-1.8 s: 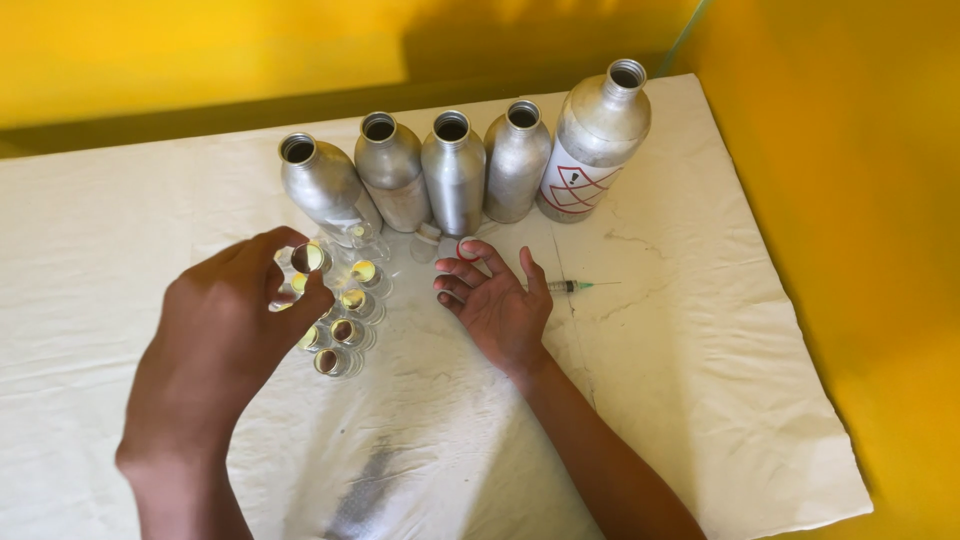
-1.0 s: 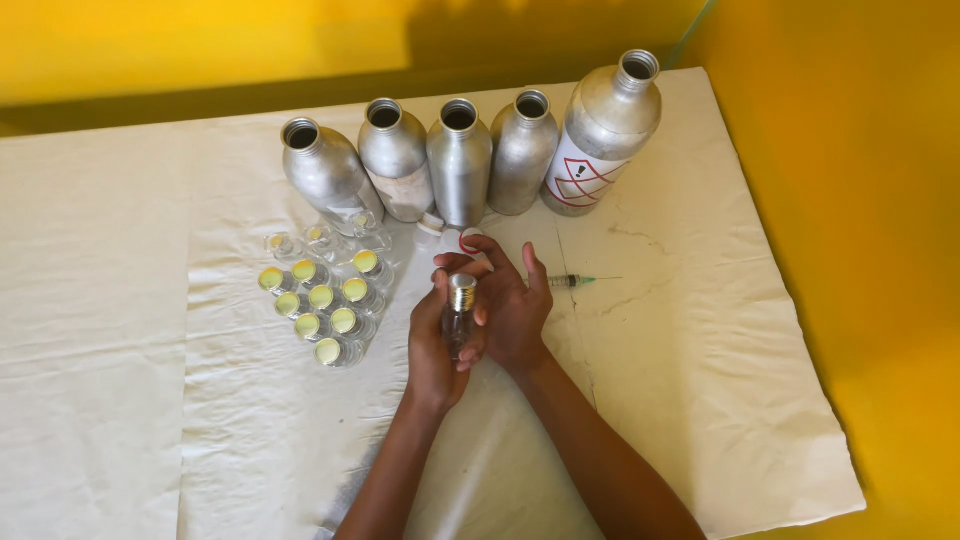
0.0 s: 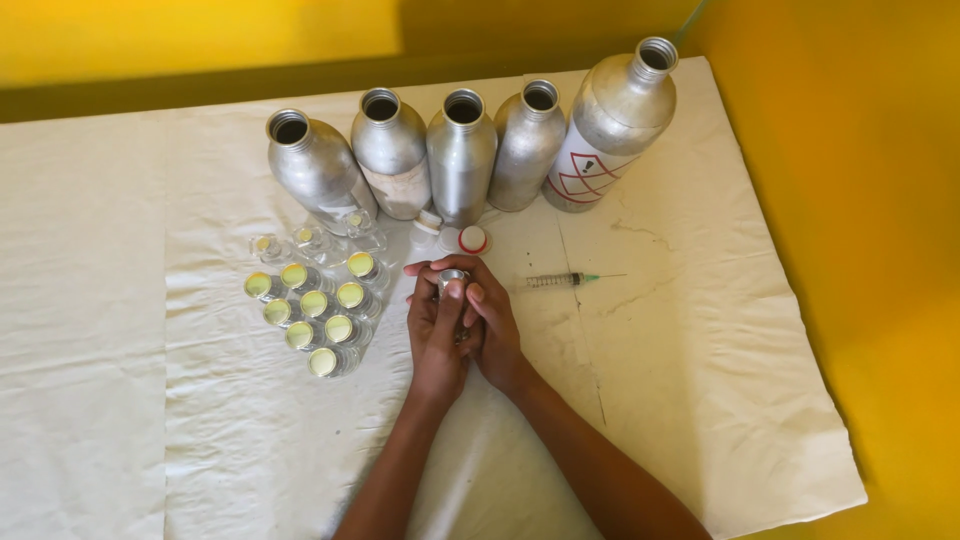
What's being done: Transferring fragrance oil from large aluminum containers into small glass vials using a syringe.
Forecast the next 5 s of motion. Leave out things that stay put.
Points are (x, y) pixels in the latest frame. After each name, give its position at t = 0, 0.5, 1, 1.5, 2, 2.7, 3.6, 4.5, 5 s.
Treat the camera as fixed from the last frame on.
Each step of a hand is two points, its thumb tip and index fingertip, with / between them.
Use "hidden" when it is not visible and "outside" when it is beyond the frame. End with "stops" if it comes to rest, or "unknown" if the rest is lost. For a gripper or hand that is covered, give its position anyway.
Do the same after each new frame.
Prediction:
small clear glass vial: (459, 320) (453, 316) (454, 321) (451, 315) (466, 317) (429, 312) (432, 312) (456, 306) (442, 302)
shiny metal vial cap: (453, 282) (451, 284) (452, 286) (454, 285) (505, 257) (468, 273) hidden (454, 272) (454, 272)
plastic syringe with green needle hub: (547, 280) (547, 280) (547, 280) (547, 280) (547, 280) (547, 280) (547, 280) (547, 280) (579, 280)
left hand: (451, 282)/(455, 283) (425, 278)/(476, 293) (433, 284)/(454, 291) (488, 300)/(461, 262) (440, 294)/(455, 262) (387, 295)/(405, 272) (392, 290)/(417, 273) (435, 274)/(472, 295) (458, 275)/(471, 292)
right hand: (470, 286)/(433, 270) (465, 280)/(427, 256) (468, 292)/(421, 269) (466, 294)/(426, 252) (502, 268)/(512, 257) (446, 271)/(457, 252) (453, 270)/(456, 253) (514, 280)/(512, 266) (508, 296)/(495, 282)

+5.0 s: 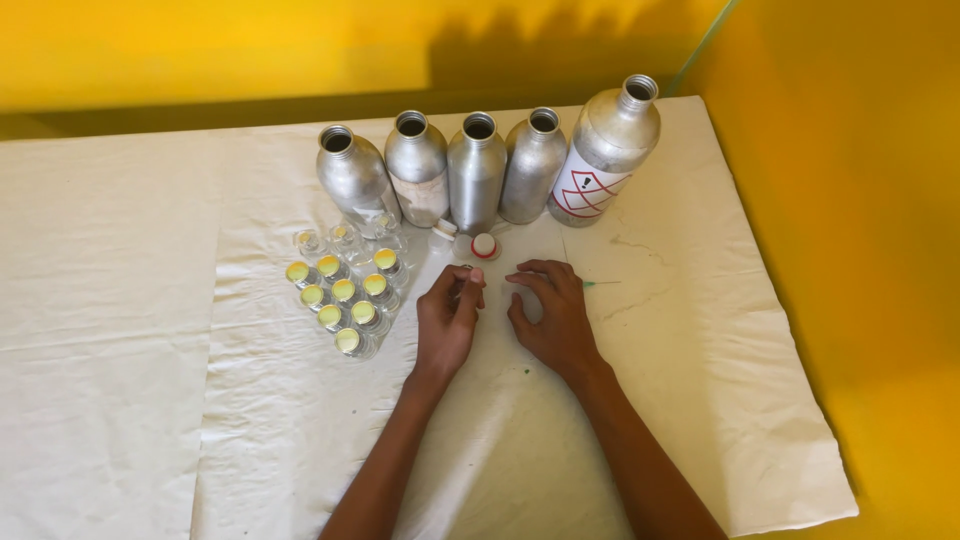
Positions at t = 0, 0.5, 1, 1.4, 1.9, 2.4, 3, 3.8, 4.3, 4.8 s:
plastic syringe with green needle hub: (582, 283) (583, 282) (587, 263) (591, 236) (592, 134) (618, 49) (602, 41) (588, 43) (595, 35) (654, 29)
left hand: (473, 272)/(484, 289) (461, 290)/(473, 272) (460, 288)/(462, 266) (464, 291)/(466, 270) (471, 301)/(470, 267) (484, 303)/(483, 270) (491, 300)/(491, 269) (490, 290)/(487, 276) (487, 292)/(484, 285) (488, 292)/(485, 287)
right hand: (517, 296)/(506, 281) (517, 295)/(505, 285) (542, 284)/(527, 266) (617, 246)/(607, 238) (665, 137)/(642, 134) (703, 54)/(682, 30) (671, 36)/(646, 19) (665, 28)/(611, 8) (671, 20)/outside (744, 13)/outside

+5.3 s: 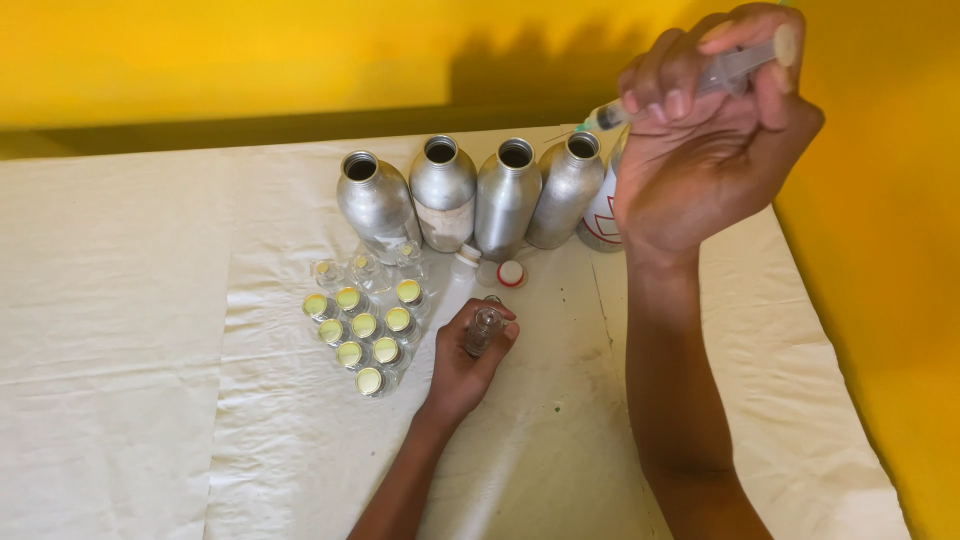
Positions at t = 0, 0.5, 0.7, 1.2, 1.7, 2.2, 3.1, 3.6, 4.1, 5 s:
plastic syringe with green needle hub: (693, 85) (786, 82) (864, 83) (789, 63) (745, 81) (740, 76) (736, 69) stops
right hand: (780, 72)/(721, 53) (906, 75)/(834, 59) outside/(930, 48) (888, 52)/(821, 35) (819, 46)/(765, 46) (795, 37)/(748, 38) (784, 36)/(732, 21) (781, 37)/outside (779, 37)/(749, 2) (781, 34)/outside

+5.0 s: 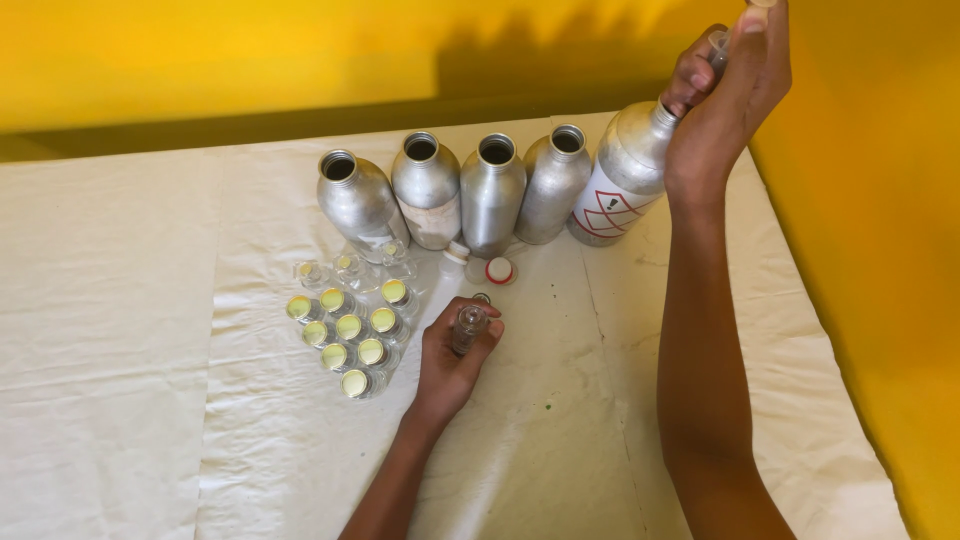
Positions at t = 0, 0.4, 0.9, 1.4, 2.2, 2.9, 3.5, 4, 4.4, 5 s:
plastic syringe with green needle hub: (717, 57) (714, 58) (724, 53) (717, 62) (717, 63) (760, 58) (780, 62) (792, 68) (755, 68) (712, 68)
right hand: (762, 19)/outside (754, 13)/outside outside (769, 3)/(742, 2) (763, 8)/(747, 14) (909, 30)/(834, 13) (910, 16)/(858, 47) (951, 40)/(882, 55) unknown

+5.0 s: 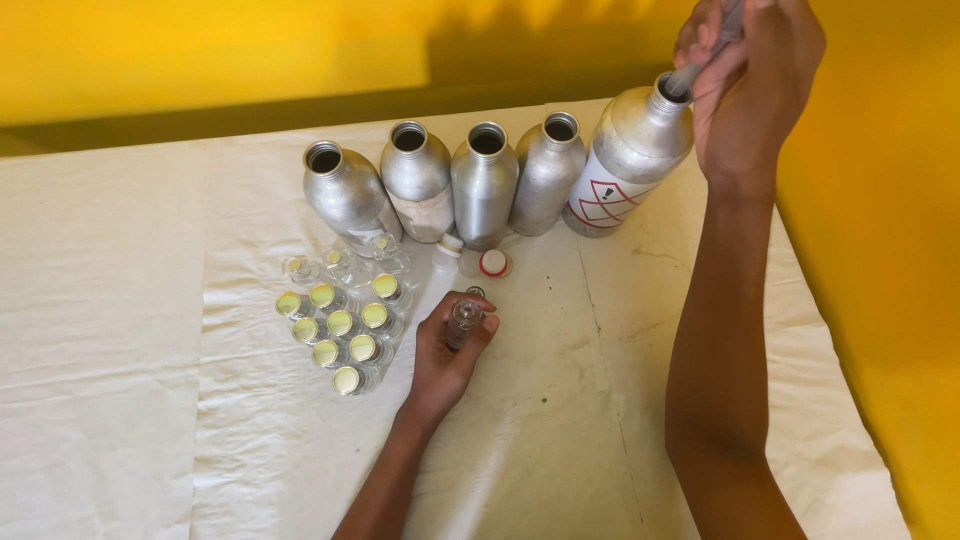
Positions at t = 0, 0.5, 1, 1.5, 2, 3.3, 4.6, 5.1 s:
plastic syringe with green needle hub: (710, 48) (707, 45) (713, 38) (710, 41) (713, 42) (750, 26) (740, 28) (740, 29)
right hand: outside/(735, 2) outside outside outside outside outside outside outside

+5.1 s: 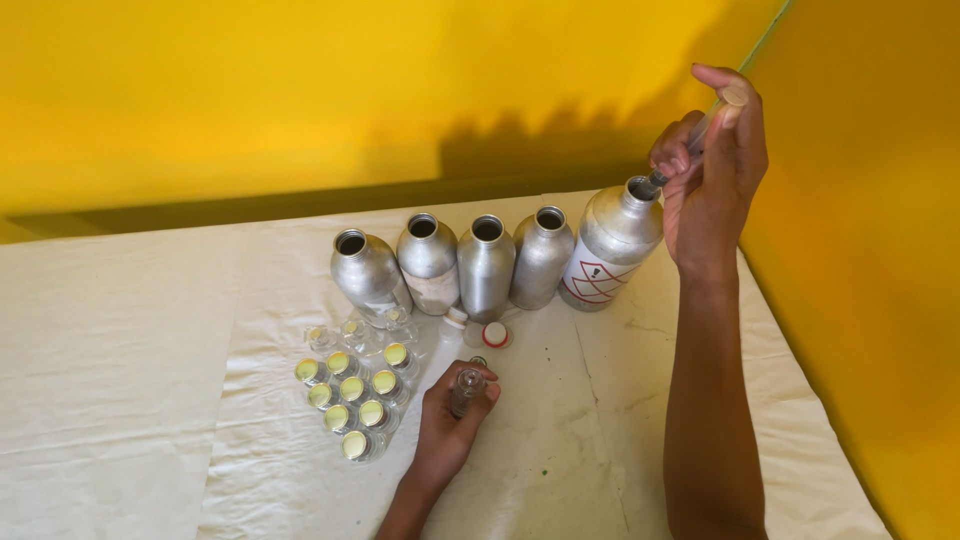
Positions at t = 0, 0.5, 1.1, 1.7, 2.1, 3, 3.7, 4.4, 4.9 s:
plastic syringe with green needle hub: (691, 145) (691, 146) (691, 146) (691, 145) (691, 145) (688, 125) (678, 128) (763, 124) (680, 371)
left hand: (497, 393)/(495, 386) (496, 392)/(495, 387) (496, 392)/(494, 386) (495, 392)/(493, 386) (495, 392)/(494, 386) (494, 391)/(493, 386) (494, 393)/(493, 386) (492, 395)/(490, 385) (486, 396)/(480, 372)
right hand: (728, 107)/(699, 73) (725, 107)/(700, 72) (729, 110)/(701, 68) (727, 109)/(706, 63) (728, 110)/(709, 62) (670, 132)/(720, 55) (659, 136)/(677, 98) (763, 114)/(793, 94) (684, 371)/(718, 356)

